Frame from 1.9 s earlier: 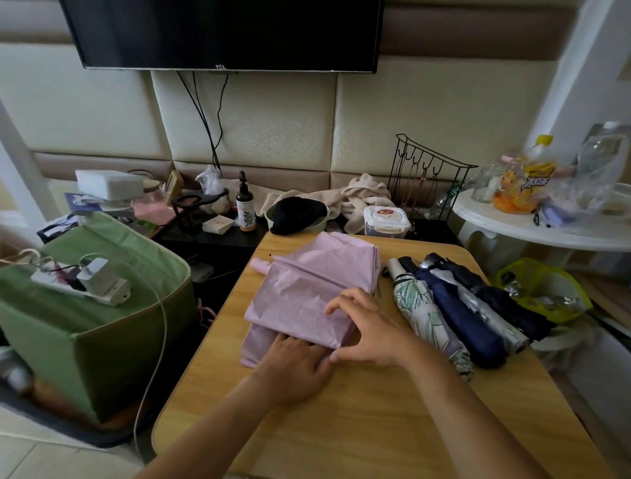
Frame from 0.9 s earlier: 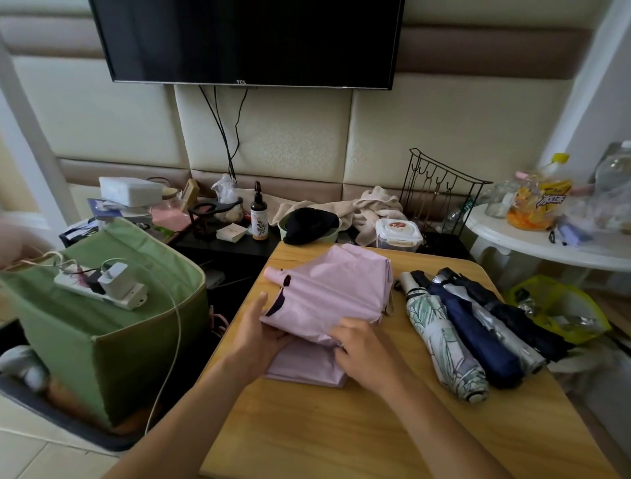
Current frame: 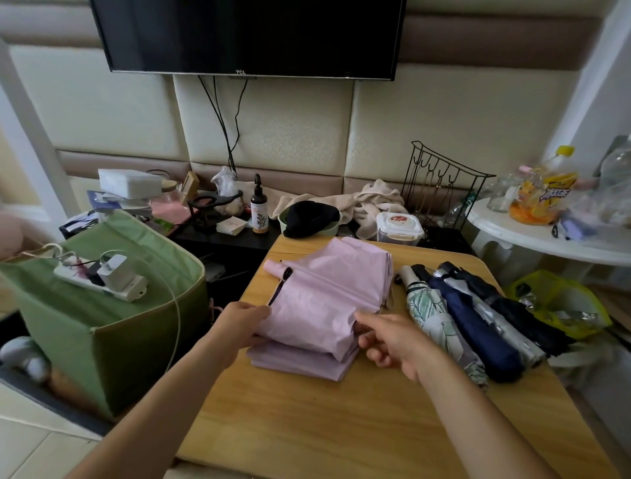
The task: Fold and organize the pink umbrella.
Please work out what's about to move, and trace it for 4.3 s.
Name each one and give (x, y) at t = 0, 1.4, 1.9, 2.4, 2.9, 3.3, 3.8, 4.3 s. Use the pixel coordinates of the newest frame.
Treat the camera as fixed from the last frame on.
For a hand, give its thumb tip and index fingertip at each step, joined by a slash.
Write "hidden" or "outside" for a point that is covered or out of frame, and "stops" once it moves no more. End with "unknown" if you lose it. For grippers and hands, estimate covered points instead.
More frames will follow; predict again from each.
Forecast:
left hand: (268, 313)/(265, 318) (259, 325)/(246, 329) (255, 327)/(248, 328) (253, 326)/(246, 327) (250, 320)/(246, 328) (248, 324)/(244, 328) (300, 314)/(312, 299) (327, 343)/(339, 318)
right hand: (353, 314)/(353, 329) (331, 341)/(342, 351) (347, 322)/(358, 331) (319, 360)/(331, 364) (324, 370)/(333, 362) (329, 371)/(345, 366) (348, 291)/(360, 308) (315, 371)/(333, 384)

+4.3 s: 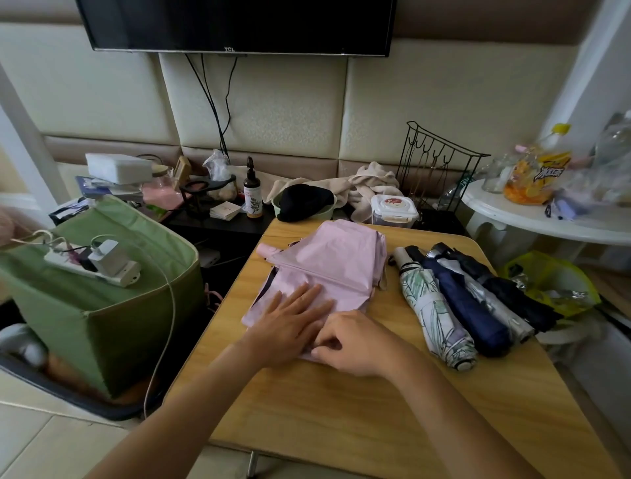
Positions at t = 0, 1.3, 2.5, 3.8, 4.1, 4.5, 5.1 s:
left hand: (320, 322)/(332, 298) (280, 286)/(286, 260) (264, 259)/(255, 233) (247, 267)/(258, 275) (267, 290)/(266, 287) (319, 327)/(323, 291) (321, 326)/(324, 291)
right hand: (308, 349)/(326, 361) (330, 318)/(346, 319) (353, 272)/(354, 275) (328, 309)/(328, 309) (326, 334)/(322, 332) (319, 318)/(328, 323) (346, 264)/(373, 236)

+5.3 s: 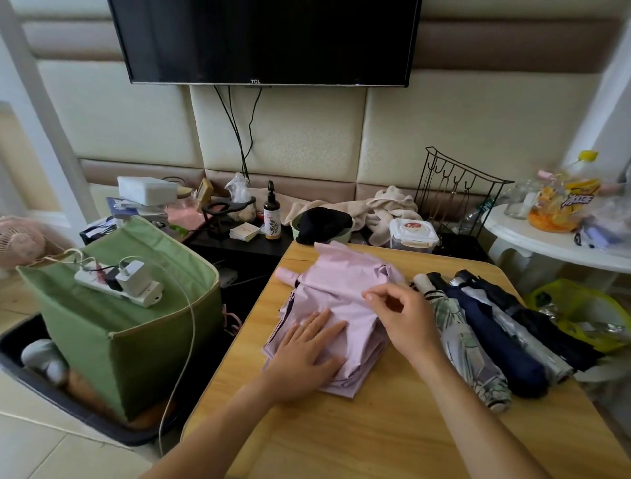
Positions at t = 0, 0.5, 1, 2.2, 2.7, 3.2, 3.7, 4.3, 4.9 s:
pink folding umbrella: (340, 302) (338, 305) (337, 307) (336, 310) (337, 311) (336, 311) (336, 311) (338, 305) (334, 315)
left hand: (341, 355)/(345, 320) (331, 341)/(335, 314) (305, 293)/(304, 296) (277, 294)/(286, 307) (286, 306)/(268, 328) (272, 317)/(269, 327) (340, 354)/(343, 316) (342, 357)/(342, 316) (294, 288)/(297, 298)
right hand: (370, 296)/(367, 289) (367, 312)/(368, 310) (364, 336)/(367, 311) (359, 311)/(369, 305) (359, 335)/(362, 337) (363, 345)/(355, 346) (361, 329)/(361, 332) (371, 282)/(376, 271) (355, 348)/(352, 350)

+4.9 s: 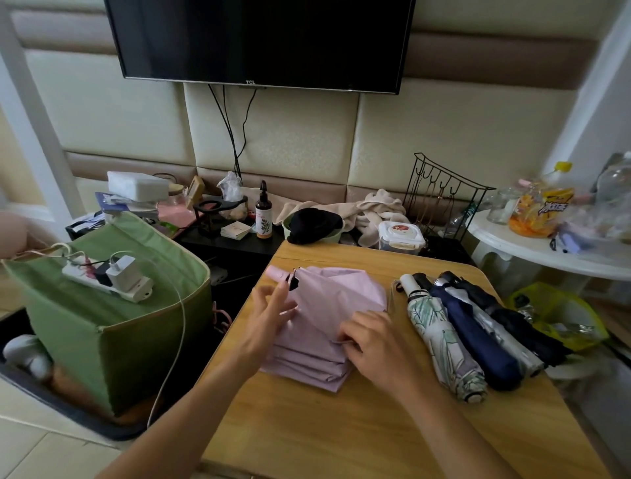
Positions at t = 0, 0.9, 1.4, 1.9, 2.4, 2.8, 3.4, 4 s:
left hand: (286, 284)/(288, 294) (277, 314)/(283, 314) (275, 315)/(280, 319) (274, 314)/(282, 317) (271, 321)/(263, 326) (333, 344)/(339, 310) (335, 348)/(338, 314) (334, 349)/(339, 314)
right hand: (343, 343)/(340, 345) (357, 330)/(356, 327) (378, 320)/(367, 320) (345, 314)/(345, 324) (334, 351)/(340, 351) (334, 354)/(338, 359) (360, 285)/(359, 284) (358, 276)/(372, 280)

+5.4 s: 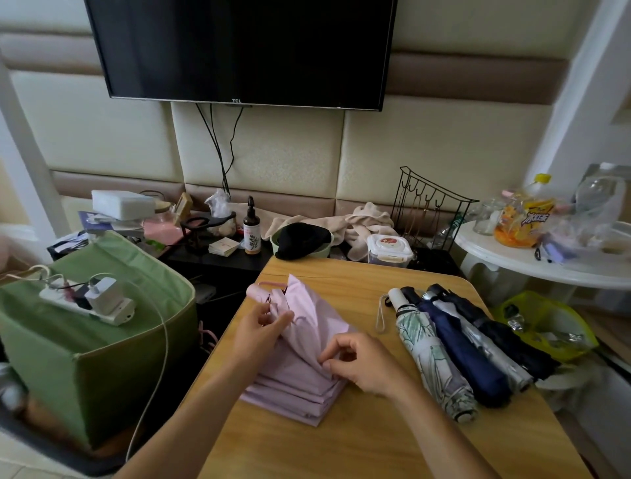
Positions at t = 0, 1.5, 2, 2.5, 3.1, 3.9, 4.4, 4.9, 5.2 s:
pink folding umbrella: (301, 339) (298, 339) (296, 339) (294, 340) (293, 340) (293, 341) (294, 342) (292, 345) (287, 348)
left hand: (296, 311)/(283, 316) (258, 290)/(266, 308) (256, 310)/(259, 322) (252, 314)/(251, 332) (252, 306)/(250, 327) (248, 317)/(250, 332) (276, 317)/(267, 334) (262, 354)/(259, 349) (241, 401)/(226, 397)
right hand: (325, 365)/(321, 363) (339, 327)/(345, 341) (330, 351)/(351, 354) (328, 360)/(327, 356) (325, 348)/(338, 351) (328, 362)/(329, 360) (331, 370)/(326, 369) (334, 369)/(329, 370) (334, 344)/(320, 352)

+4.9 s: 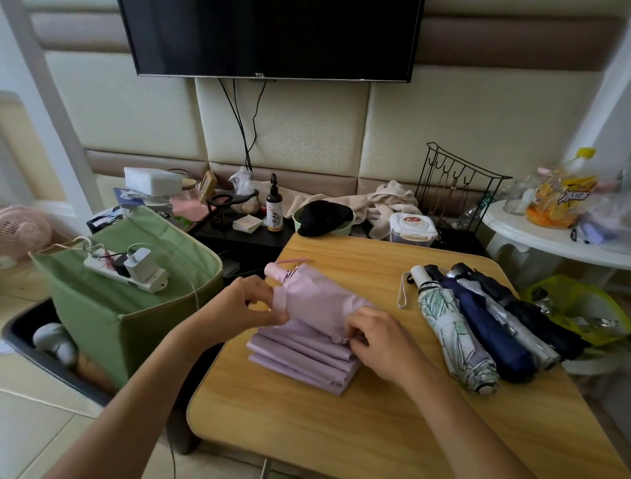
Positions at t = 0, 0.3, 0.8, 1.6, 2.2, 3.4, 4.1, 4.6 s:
pink folding umbrella: (315, 314) (312, 316) (313, 317) (316, 342) (336, 373) (331, 380) (327, 376) (332, 370)
left hand: (288, 320)/(285, 315) (268, 362)/(254, 357) (246, 389)/(253, 386) (318, 290)/(318, 286) (328, 376)/(318, 348) (321, 379)/(323, 347) (310, 379)/(312, 350) (313, 367)/(310, 332)
right hand: (355, 339)/(351, 339) (356, 315)/(343, 322) (325, 304)/(354, 313) (326, 336)/(341, 326) (342, 357)/(346, 345) (353, 376)/(359, 358) (341, 382)/(351, 353) (349, 370)/(348, 347)

